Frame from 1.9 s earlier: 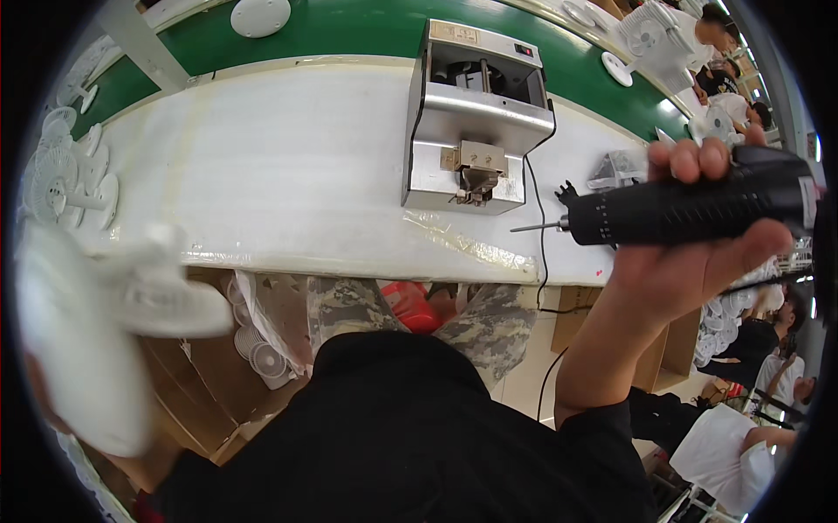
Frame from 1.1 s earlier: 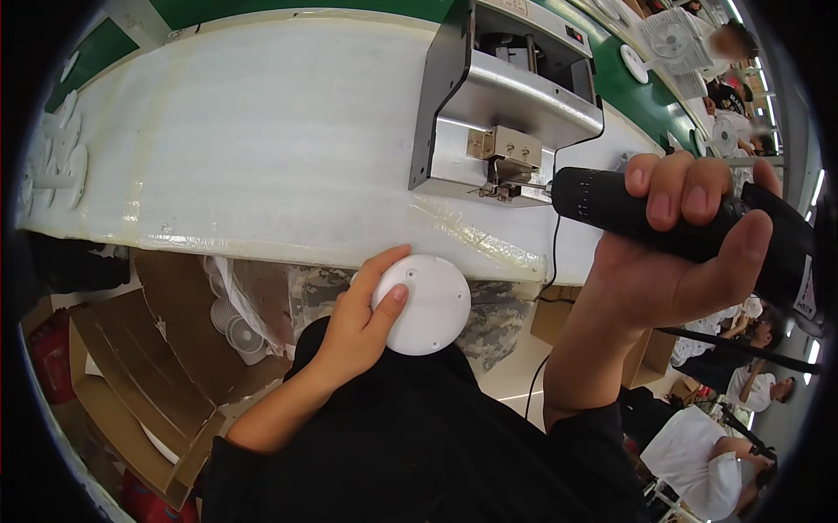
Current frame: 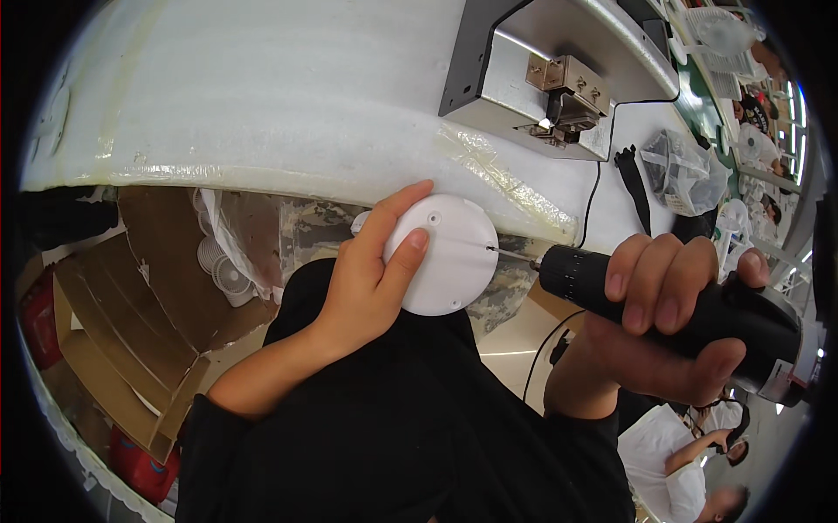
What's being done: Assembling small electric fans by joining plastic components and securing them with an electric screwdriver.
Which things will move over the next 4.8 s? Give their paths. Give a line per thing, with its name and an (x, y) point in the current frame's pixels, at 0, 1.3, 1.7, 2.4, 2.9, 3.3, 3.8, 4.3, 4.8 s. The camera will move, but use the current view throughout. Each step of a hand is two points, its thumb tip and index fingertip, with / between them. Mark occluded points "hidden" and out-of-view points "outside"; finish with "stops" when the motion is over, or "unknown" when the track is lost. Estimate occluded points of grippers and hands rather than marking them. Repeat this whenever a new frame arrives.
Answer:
black electric screwdriver: (670, 307) (739, 235) (721, 218) (659, 257) (639, 268) (706, 301) (748, 224) (680, 258) (650, 233)
small white desk fan: (439, 255) (421, 245) (424, 245) (441, 247) (450, 243) (434, 239) (426, 234) (438, 237) (447, 239)
left hand: (419, 238)/(424, 192) (401, 246)/(401, 196) (403, 238)/(403, 186) (426, 231)/(422, 184) (435, 232)/(432, 185) (418, 229)/(405, 180) (406, 243)/(397, 181) (430, 248)/(421, 180) (439, 251)/(431, 180)

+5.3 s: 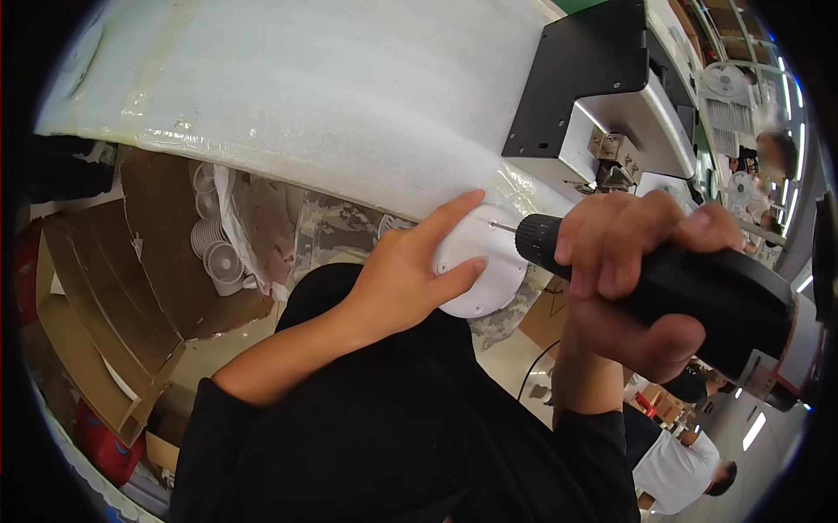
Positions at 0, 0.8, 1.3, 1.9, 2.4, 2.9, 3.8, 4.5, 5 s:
black electric screwdriver: (661, 284) (731, 287) (687, 319) (656, 284) (641, 291) (716, 310) (684, 217) (671, 198) (671, 198)
small white desk fan: (479, 261) (446, 266) (457, 250) (482, 257) (493, 258) (456, 242) (410, 303) (421, 299) (414, 295)
left hand: (469, 268)/(470, 204) (441, 273)/(437, 207) (448, 263)/(446, 196) (461, 270)/(462, 204) (473, 265)/(474, 200) (450, 247)/(449, 193) (326, 232)/(373, 218) (371, 281)/(386, 248) (433, 272)/(428, 265)
right hand: (674, 378)/(692, 210) (766, 342)/(791, 254) (733, 409)/(780, 279) (719, 384)/(742, 233) (674, 425)/(701, 251) (758, 382)/(794, 245) (751, 302)/(745, 226) (406, 347)/(437, 346) (400, 337)/(418, 338)

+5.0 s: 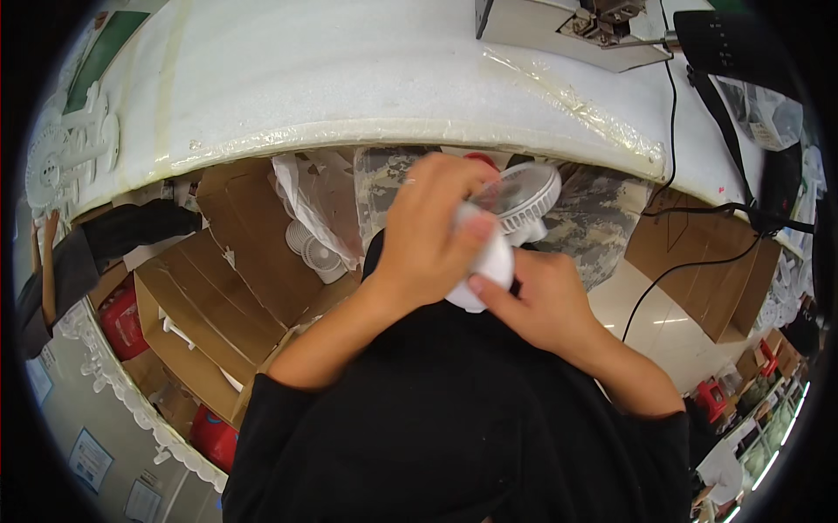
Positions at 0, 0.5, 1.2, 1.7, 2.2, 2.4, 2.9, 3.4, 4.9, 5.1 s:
small white desk fan: (498, 242) (523, 248) (508, 237) (507, 255) (466, 287) (202, 410) hidden hidden hidden hidden
small white desk fan: hidden hidden hidden hidden hidden hidden hidden hidden (560, 314) (680, 374)
left hand: (490, 205)/(490, 201) (465, 232)/(480, 265) (452, 184)/(463, 216) (439, 230)/(450, 272) (427, 242)/(422, 272) (114, 305)/(203, 310) unknown
right hand: (478, 289)/(504, 289) (487, 315)/(513, 299) (489, 293)/(519, 292) (468, 318)/(504, 307) (477, 358)/(503, 348) (540, 352)/(554, 343) (503, 181)/(520, 190) (494, 191)/(509, 189) (585, 357)/(638, 190) (668, 375)/(710, 236)

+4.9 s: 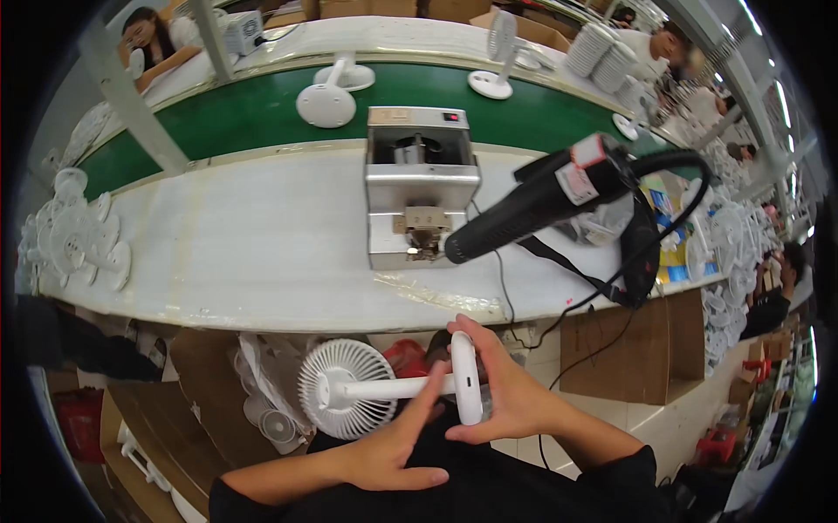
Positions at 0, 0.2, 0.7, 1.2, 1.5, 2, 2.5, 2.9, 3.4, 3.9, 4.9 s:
small white desk fan: (390, 388) (477, 404) (736, 305) (728, 301) (721, 310) (713, 307) (715, 307) (713, 307) (716, 307) (718, 313) (727, 317)
left hand: (447, 471)/(434, 366) (455, 516)/(497, 458) outside/(372, 500) (453, 347)/(436, 347) (306, 379)/(308, 383) (258, 293)/(252, 258) (264, 296)/(260, 257) (264, 298)/(261, 261) (263, 297)/(257, 259) (264, 296)/(259, 259) (286, 278)/(278, 239)
right hand: (456, 436)/(453, 325) (543, 432)/(525, 330) (752, 344)/(736, 305) (746, 327)/(735, 325) (745, 333)/(730, 330) (733, 315)/(720, 329) (736, 322)/(720, 328) (735, 328)/(721, 333) (740, 329)/(725, 332) (738, 333)/(724, 337) (726, 219)/(710, 219)

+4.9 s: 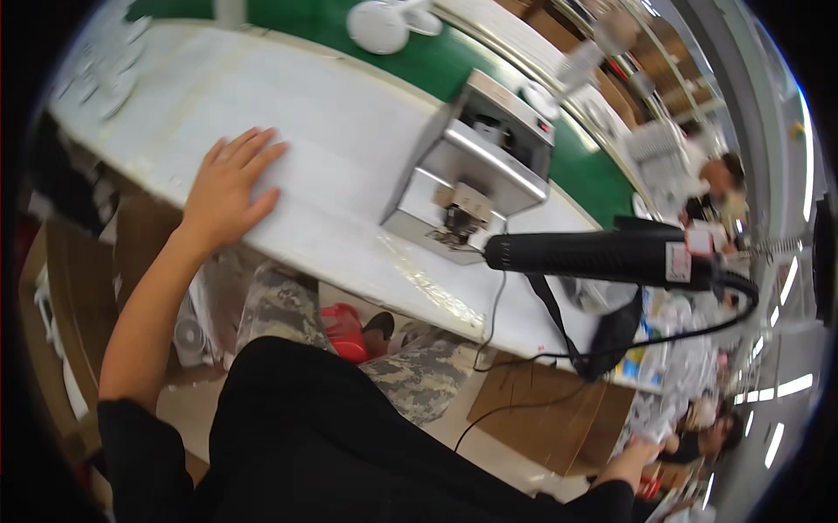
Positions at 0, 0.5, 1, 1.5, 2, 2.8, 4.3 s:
small white desk fan: (576, 72) (576, 72) (576, 72) (576, 72) (576, 72) (535, 63) (353, 335)
right hand: (688, 340)/(674, 332) (732, 271)/(717, 260) (743, 358)/(731, 354) (490, 445)/(486, 436) (371, 317)/(380, 331) (359, 326)/(369, 340) (407, 337)/(396, 335)

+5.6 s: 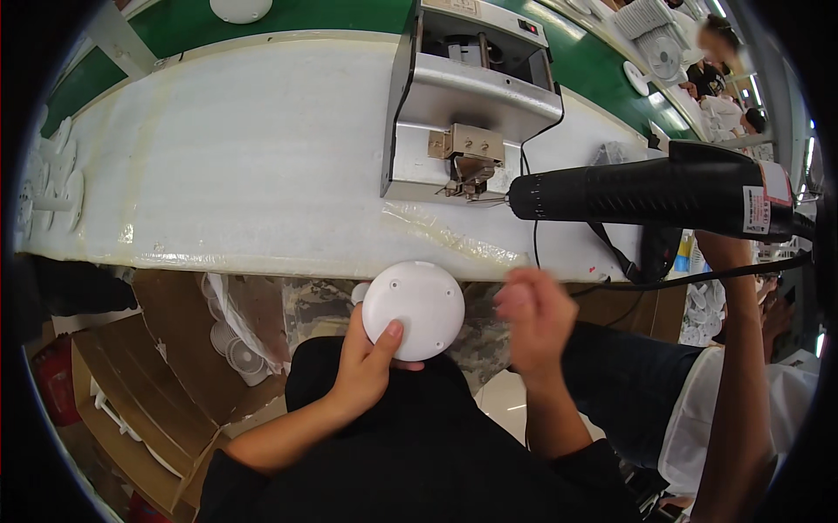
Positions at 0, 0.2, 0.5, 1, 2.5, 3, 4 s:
black electric screwdriver: (652, 192) (645, 179) (685, 207) (654, 142) (652, 319) (642, 319) (586, 364)
small white desk fan: (412, 311) (407, 313) (421, 314) (390, 303) (378, 307) stops
left hand: (397, 324)/(389, 298) (389, 322)/(383, 295) (401, 319)/(395, 293) (358, 313)/(357, 287) (390, 321)/(387, 295) (392, 323)/(391, 297) (393, 323)/(392, 299)
right hand: (506, 292)/(508, 282) (581, 206)/(636, 129) (728, 222)/(706, 114) (769, 204)/outside (696, 390)/(688, 242) (679, 392)/(673, 254) (505, 432)/(543, 320)

